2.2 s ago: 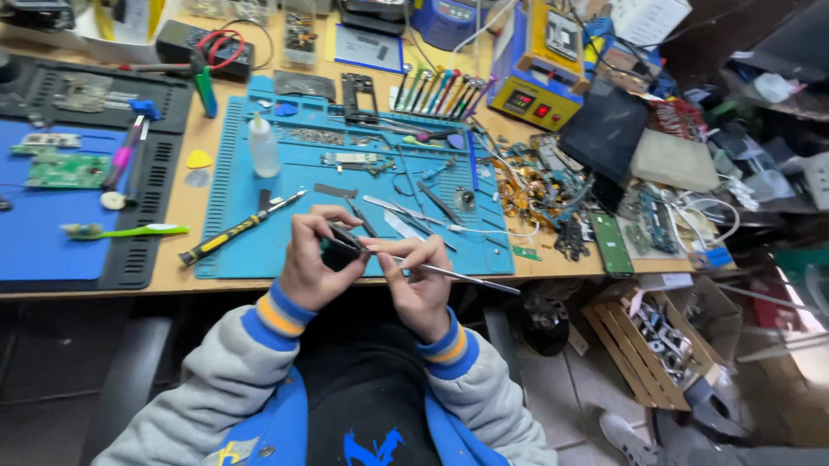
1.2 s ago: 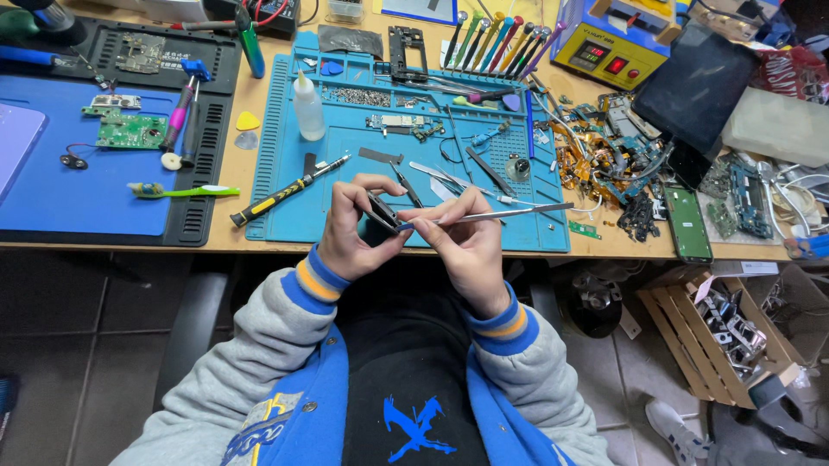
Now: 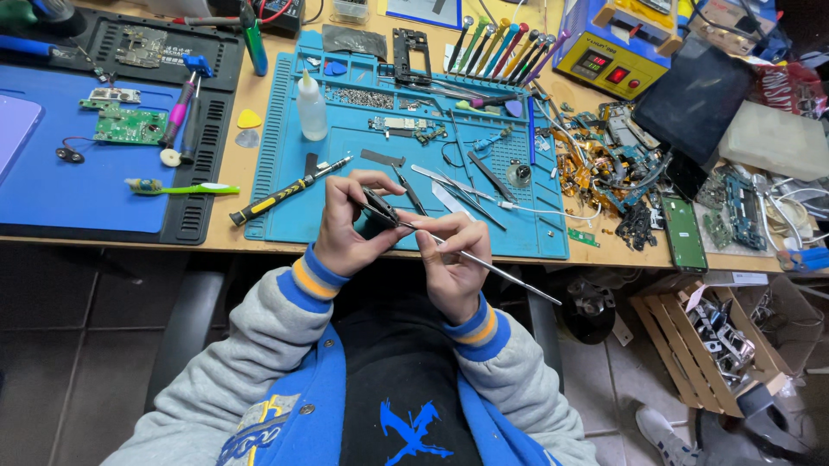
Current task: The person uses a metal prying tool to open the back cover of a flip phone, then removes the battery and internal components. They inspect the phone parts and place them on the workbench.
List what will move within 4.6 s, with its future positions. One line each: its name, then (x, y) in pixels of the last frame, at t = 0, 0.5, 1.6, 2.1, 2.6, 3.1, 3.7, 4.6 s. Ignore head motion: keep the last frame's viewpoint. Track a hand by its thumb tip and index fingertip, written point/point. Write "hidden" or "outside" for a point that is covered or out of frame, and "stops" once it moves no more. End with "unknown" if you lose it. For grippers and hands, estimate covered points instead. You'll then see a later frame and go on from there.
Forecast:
long metal prying tool: (486, 265) (452, 270) (480, 232) (458, 254) (456, 279) (482, 213) (472, 264) (426, 295)
phone front cover with keypad and screen window: (381, 206) (382, 201) (373, 201) (370, 199) (371, 200) (373, 199) (377, 196) (378, 185)
left hand: (408, 226)/(362, 201) (405, 224)/(360, 201) (376, 196)/(353, 198) (368, 191)/(348, 199) (375, 189)/(354, 197) (384, 195)/(363, 198) (387, 190)/(364, 197) (394, 185)/(376, 202)
right hand: (417, 233)/(440, 246) (404, 228)/(421, 253) (403, 219)/(426, 230) (392, 225)/(413, 242) (391, 227)/(410, 253) (398, 217)/(424, 223) (399, 222)/(416, 247) (393, 223)/(396, 247)

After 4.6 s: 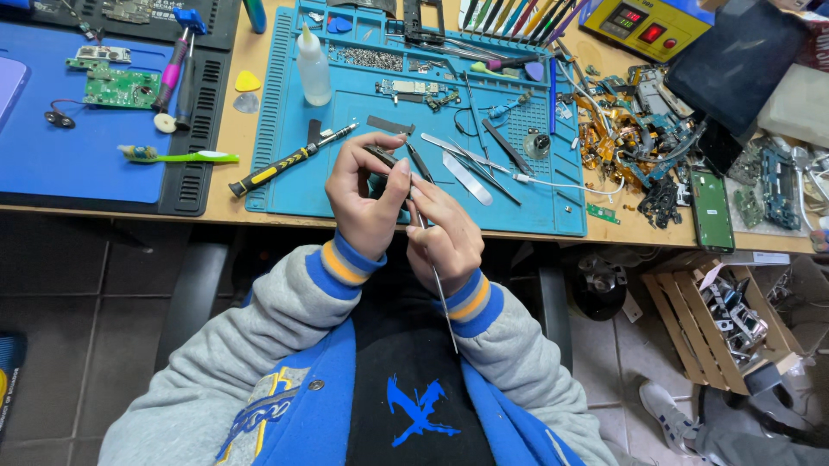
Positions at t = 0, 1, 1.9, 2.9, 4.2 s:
long metal prying tool: (437, 278) (486, 250) (429, 279) (420, 275) (480, 197)
phone body with screen and keypad contacts: (386, 173) (387, 194) (384, 185) (375, 177) (365, 168)
phone front cover with keypad and screen window: (386, 159) (377, 169) (379, 172) (377, 168) (362, 150)
left hand: (403, 159)/(384, 178) (389, 162)/(369, 178) (393, 167)/(373, 191) (369, 156)/(351, 181) (386, 150)/(343, 137)
right hand: (402, 201)/(405, 227) (406, 205)/(429, 230) (401, 201)/(405, 233) (392, 199)/(395, 229) (448, 191)/(475, 173)

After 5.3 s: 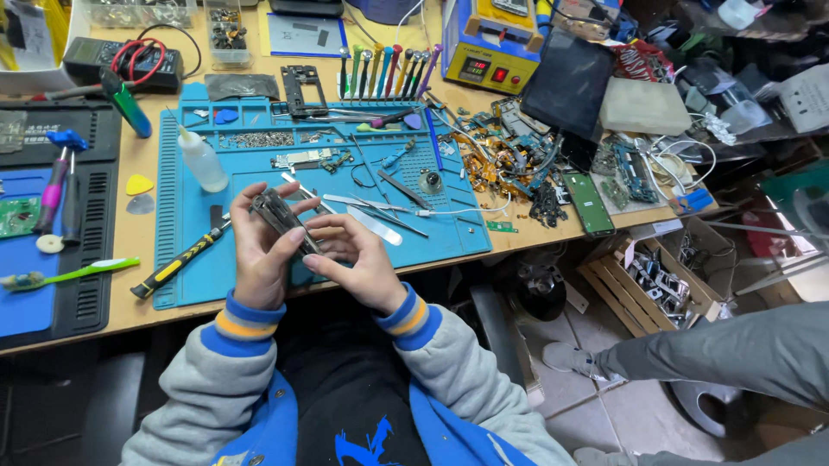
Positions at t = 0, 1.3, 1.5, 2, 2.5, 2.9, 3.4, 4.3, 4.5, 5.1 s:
phone body with screen and keypad contacts: (284, 227) (305, 222) (305, 222) (305, 224) (319, 236) (329, 240) (330, 237) (341, 223) (339, 229) (331, 252)
phone front cover with keypad and screen window: (286, 217) (300, 222) (297, 223) (297, 223) (297, 242) (292, 239) (286, 232) (315, 218) (311, 218) (312, 238)
left hand: (301, 231)/(260, 187) (307, 235)/(278, 174) (307, 239)/(280, 174) (314, 249)/(284, 178) (316, 270)/(297, 194) (313, 271)/(292, 196) (310, 263)/(278, 187) (315, 241)/(316, 228) (307, 237)/(310, 224) (309, 244)/(315, 222)
right hand: (305, 260)/(310, 220) (319, 247)/(303, 223) (319, 248)/(308, 219) (320, 257)/(323, 201) (313, 284)/(328, 195) (313, 285)/(344, 202) (311, 279)/(351, 198) (316, 259)/(366, 189) (311, 258)/(367, 198) (300, 265)/(338, 228)

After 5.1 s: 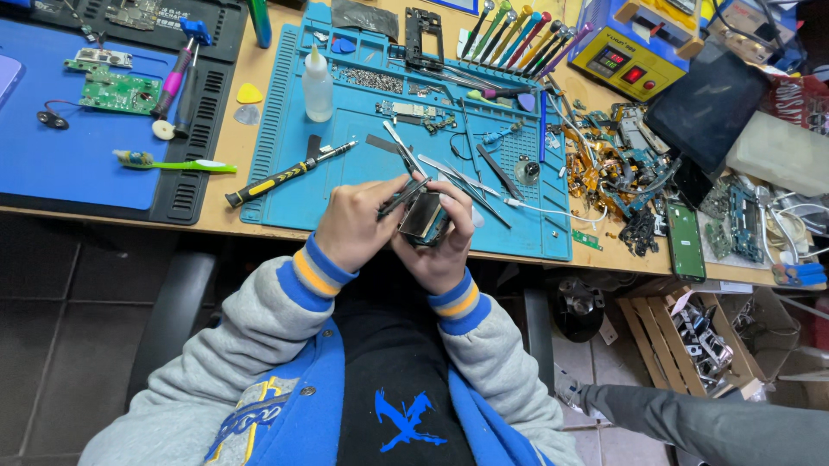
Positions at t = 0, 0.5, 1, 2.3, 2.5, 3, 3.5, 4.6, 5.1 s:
phone body with screen and keypad contacts: (425, 217) (425, 222) (423, 221) (428, 211) (431, 213) (440, 220) (452, 232) (460, 230) (457, 227)
phone front cover with keypad and screen window: (403, 197) (403, 205) (395, 198) (385, 173) (386, 173) (385, 179) (384, 192) stops
left hand: (398, 202)/(411, 182) (411, 202)/(413, 189) (406, 192)/(408, 194) (406, 178)/(373, 209) (401, 188)/(383, 216) (398, 202)/(388, 226) (398, 215)/(393, 241) (403, 219)/(395, 236) (403, 222)/(397, 235)
right hand: (388, 221)/(444, 197) (391, 224)/(447, 219) (389, 231)/(446, 218) (397, 230)/(465, 191) (398, 234)/(470, 186) (407, 248)/(484, 184) (417, 267)/(497, 195) (429, 269)/(498, 185) (437, 267)/(491, 174)

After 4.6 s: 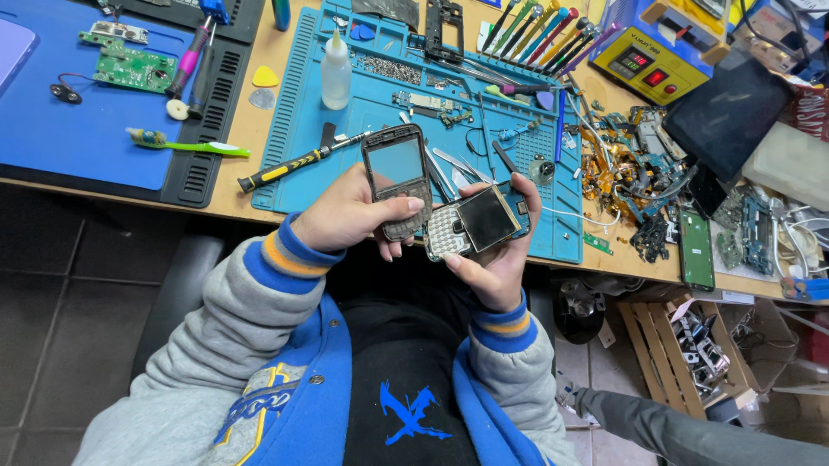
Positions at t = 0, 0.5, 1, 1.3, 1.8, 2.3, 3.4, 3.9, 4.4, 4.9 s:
phone body with screen and keypad contacts: (477, 223) (474, 219) (459, 223) (476, 250) (449, 249) (448, 253) (436, 215) (418, 216) (440, 239) (453, 229)
phone front cover with keypad and screen window: (398, 181) (400, 185) (418, 193) (466, 247) (426, 223) (424, 227) (411, 188) (417, 190) (422, 208) (430, 205)
left hand: (420, 208)/(412, 225) (420, 211)/(413, 225) (428, 197)/(411, 212) (430, 218)/(444, 199) (425, 209)/(426, 196) (436, 242)/(427, 207) (412, 194)/(392, 205) (398, 205)/(391, 200) (415, 221)/(386, 226) (437, 251)/(433, 278)
right hand: (444, 260)/(519, 178) (451, 259)/(512, 167) (422, 248)/(494, 200) (441, 264)/(502, 263) (411, 252)/(470, 247) (409, 254)/(466, 249) (409, 229)/(457, 197) (438, 235)/(421, 213) (437, 240)/(439, 233) (460, 210)/(464, 174)

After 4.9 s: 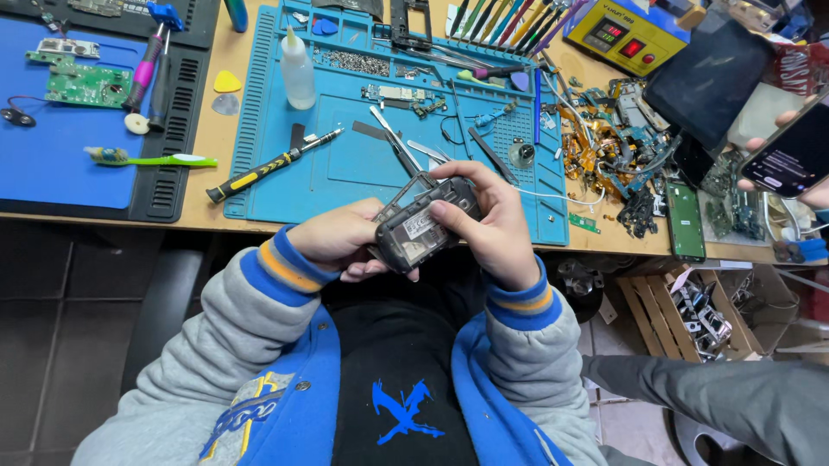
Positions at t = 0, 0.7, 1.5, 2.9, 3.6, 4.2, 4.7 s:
phone body with screen and keypad contacts: (427, 224) (433, 218) (433, 212) (437, 205) (441, 201) (440, 201) (445, 241)
phone front cover with keypad and screen window: (403, 202) (407, 193) (404, 188) (398, 175) (393, 169) (393, 169) (394, 188)
left hand: (414, 248)/(413, 275) (414, 239)/(416, 262) (413, 228)/(399, 244) (407, 206)/(394, 224) (402, 198)/(393, 217) (402, 197)/(391, 221) (397, 204)/(373, 254)
right hand: (432, 205)/(434, 167) (440, 189)/(446, 170) (440, 185)/(448, 168) (453, 177)/(462, 167) (458, 174)/(467, 165) (457, 175)/(466, 166) (467, 253)/(496, 235)

